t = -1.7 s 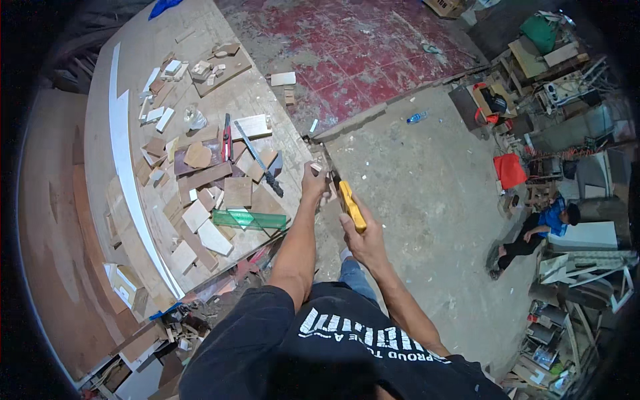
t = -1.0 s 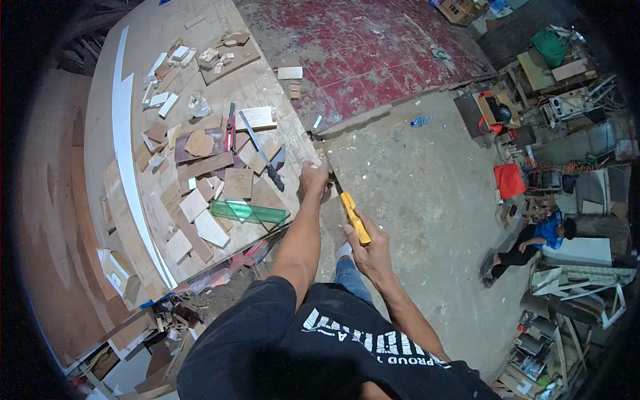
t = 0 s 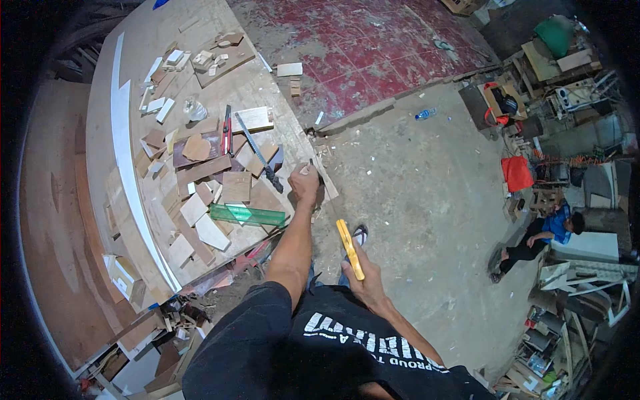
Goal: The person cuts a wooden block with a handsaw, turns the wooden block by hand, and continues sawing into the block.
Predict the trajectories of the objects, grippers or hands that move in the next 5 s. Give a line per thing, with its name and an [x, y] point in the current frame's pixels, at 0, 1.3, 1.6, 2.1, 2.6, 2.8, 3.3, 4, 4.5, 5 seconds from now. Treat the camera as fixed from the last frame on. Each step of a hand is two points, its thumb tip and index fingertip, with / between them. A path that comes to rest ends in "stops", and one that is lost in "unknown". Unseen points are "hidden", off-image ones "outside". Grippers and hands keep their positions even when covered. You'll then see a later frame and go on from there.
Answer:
handsaw with yellow handle: [340, 223] [354, 216] [346, 213] [344, 214] [338, 207] [339, 206] [345, 201] [341, 190] [344, 188] [349, 209]
small wooden block: [307, 171] [310, 173] [311, 170] [315, 167] [316, 167] [317, 164] [324, 167] [319, 165] [326, 167] [322, 172]
left hand: [311, 166]/[307, 163] [315, 174]/[312, 169] [316, 167]/[314, 170] [315, 158]/[313, 164] [314, 161]/[315, 166] [315, 160]/[316, 165] [322, 161]/[322, 166] [320, 163]/[319, 167] [325, 166]/[324, 171] [317, 174]/[307, 170]
right hand: [344, 264]/[354, 239] [360, 254]/[368, 235] [350, 253]/[360, 232] [347, 253]/[358, 232] [339, 250]/[351, 225] [338, 244]/[351, 219] [349, 232]/[358, 212] [346, 212]/[353, 195] [346, 218]/[354, 201] [352, 246]/[358, 223]

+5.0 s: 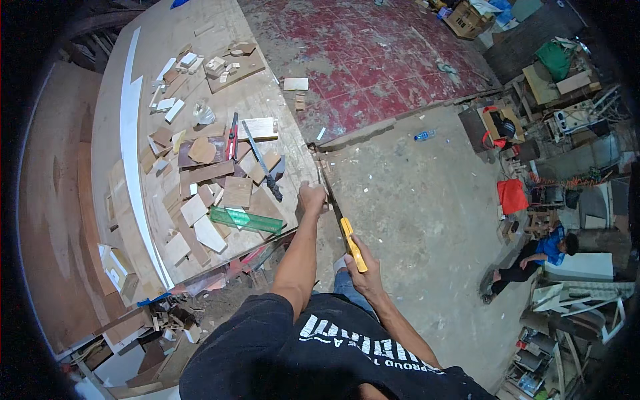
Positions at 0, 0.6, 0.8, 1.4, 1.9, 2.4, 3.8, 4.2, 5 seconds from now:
handsaw with yellow handle: [342, 220] [336, 207] [337, 208] [336, 203] [348, 213] [368, 234] [359, 220] [356, 213] [339, 195]
small wooden block: [318, 185] [313, 176] [314, 176] [313, 182] [315, 196] [303, 194] [311, 178] stops
left hand: [313, 186]/[303, 182] [312, 176]/[307, 180] [314, 175]/[309, 180] [312, 178]/[311, 182] [313, 199]/[305, 190] [307, 196]/[296, 194] [316, 175]/[310, 170] [316, 179]/[310, 172] [320, 184]/[315, 175]
right hand: [343, 256]/[350, 234] [339, 239]/[349, 219] [339, 238]/[349, 220] [343, 231]/[348, 216] [354, 249]/[362, 233] [379, 261]/[384, 247] [373, 254]/[377, 234] [368, 249]/[374, 227] [344, 209]/[349, 198]

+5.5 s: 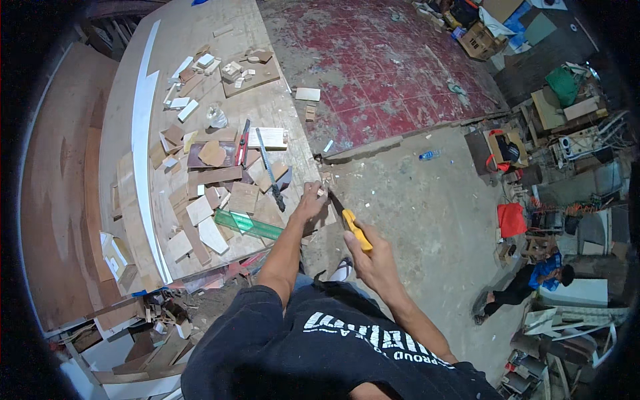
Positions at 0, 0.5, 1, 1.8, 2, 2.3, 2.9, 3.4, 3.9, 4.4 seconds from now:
handsaw with yellow handle: [345, 214] [342, 215] [335, 199] [345, 209] [347, 198] [340, 199] [344, 212] [343, 199] [344, 200] [342, 205]
right hand: [348, 229]/[355, 217] [347, 224]/[352, 216] [340, 217]/[345, 201] [356, 225]/[358, 212] [353, 213]/[356, 201] [350, 221]/[353, 209] [350, 235]/[355, 218] [347, 220]/[351, 207] [350, 217]/[351, 206] [342, 213]/[344, 204]

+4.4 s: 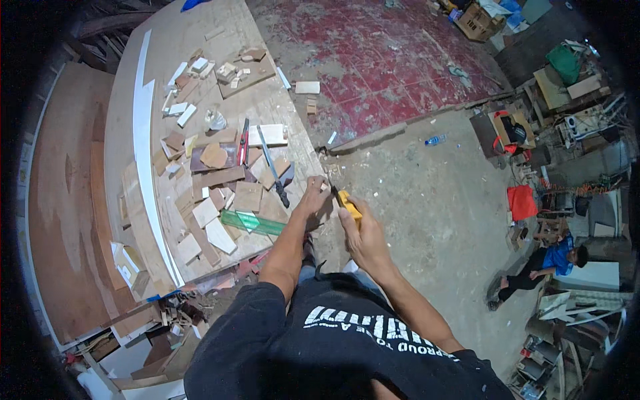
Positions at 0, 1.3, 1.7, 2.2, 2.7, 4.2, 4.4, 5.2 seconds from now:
small wooden block: [325, 187] [328, 190] [330, 189] [326, 194] [328, 194] [331, 201] stops
left hand: [329, 191]/[326, 181] [332, 192]/[330, 184] [331, 195]/[329, 183] [333, 197]/[330, 188] [332, 196]/[329, 188] [336, 203]/[335, 194] stops
right hand: [342, 207]/[345, 196] [344, 215]/[348, 203] [346, 203]/[347, 195] [346, 212]/[347, 204] [347, 227]/[350, 214] [349, 221]/[351, 209] [356, 217]/[353, 213] [344, 216]/[344, 204]

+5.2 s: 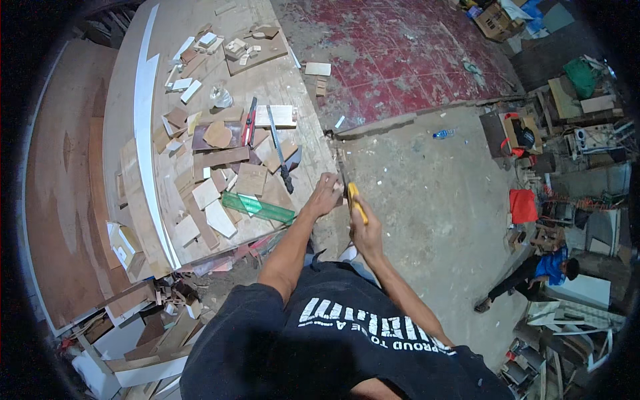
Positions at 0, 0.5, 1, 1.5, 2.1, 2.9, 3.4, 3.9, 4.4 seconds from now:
handsaw with yellow handle: [350, 187] [361, 182] [368, 199] [355, 183] [360, 193] [353, 177] [368, 204] [355, 181] [364, 200]
right hand: [353, 207]/[353, 194] [363, 197]/[364, 186] [382, 205]/[379, 203] [358, 208]/[360, 198] [366, 209]/[370, 200] [358, 196]/[358, 186] [376, 219]/[374, 211] [357, 202]/[359, 192] [374, 204]/[373, 200]

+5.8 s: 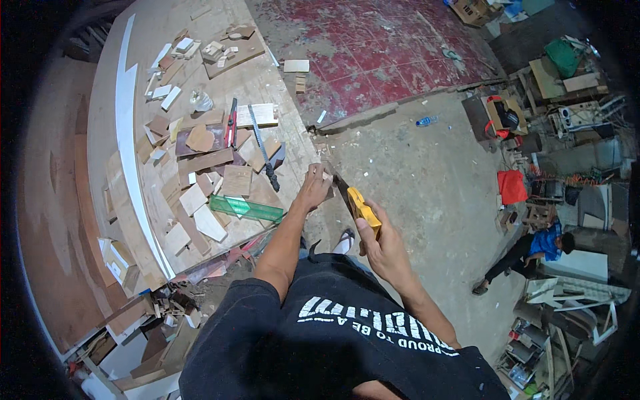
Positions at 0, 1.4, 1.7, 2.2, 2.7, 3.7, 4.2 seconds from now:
handsaw with yellow handle: [351, 196] [340, 172] [349, 196] [409, 210] [401, 221] [382, 193] [370, 194]
small wooden block: [326, 177] [324, 176] [327, 173] [315, 183] [321, 181] [363, 206] [347, 197]
left hand: [330, 179]/[326, 169] [328, 177]/[324, 165] [328, 175]/[325, 165] [314, 182]/[306, 173] [319, 190]/[311, 181] [358, 189]/[358, 189] [342, 185]/[341, 184]
right hand: [358, 219]/[366, 202] [341, 177]/[342, 173] [348, 236]/[351, 224] [413, 251]/[423, 230] [406, 247]/[410, 231] [374, 217]/[374, 198] [363, 213]/[367, 193]

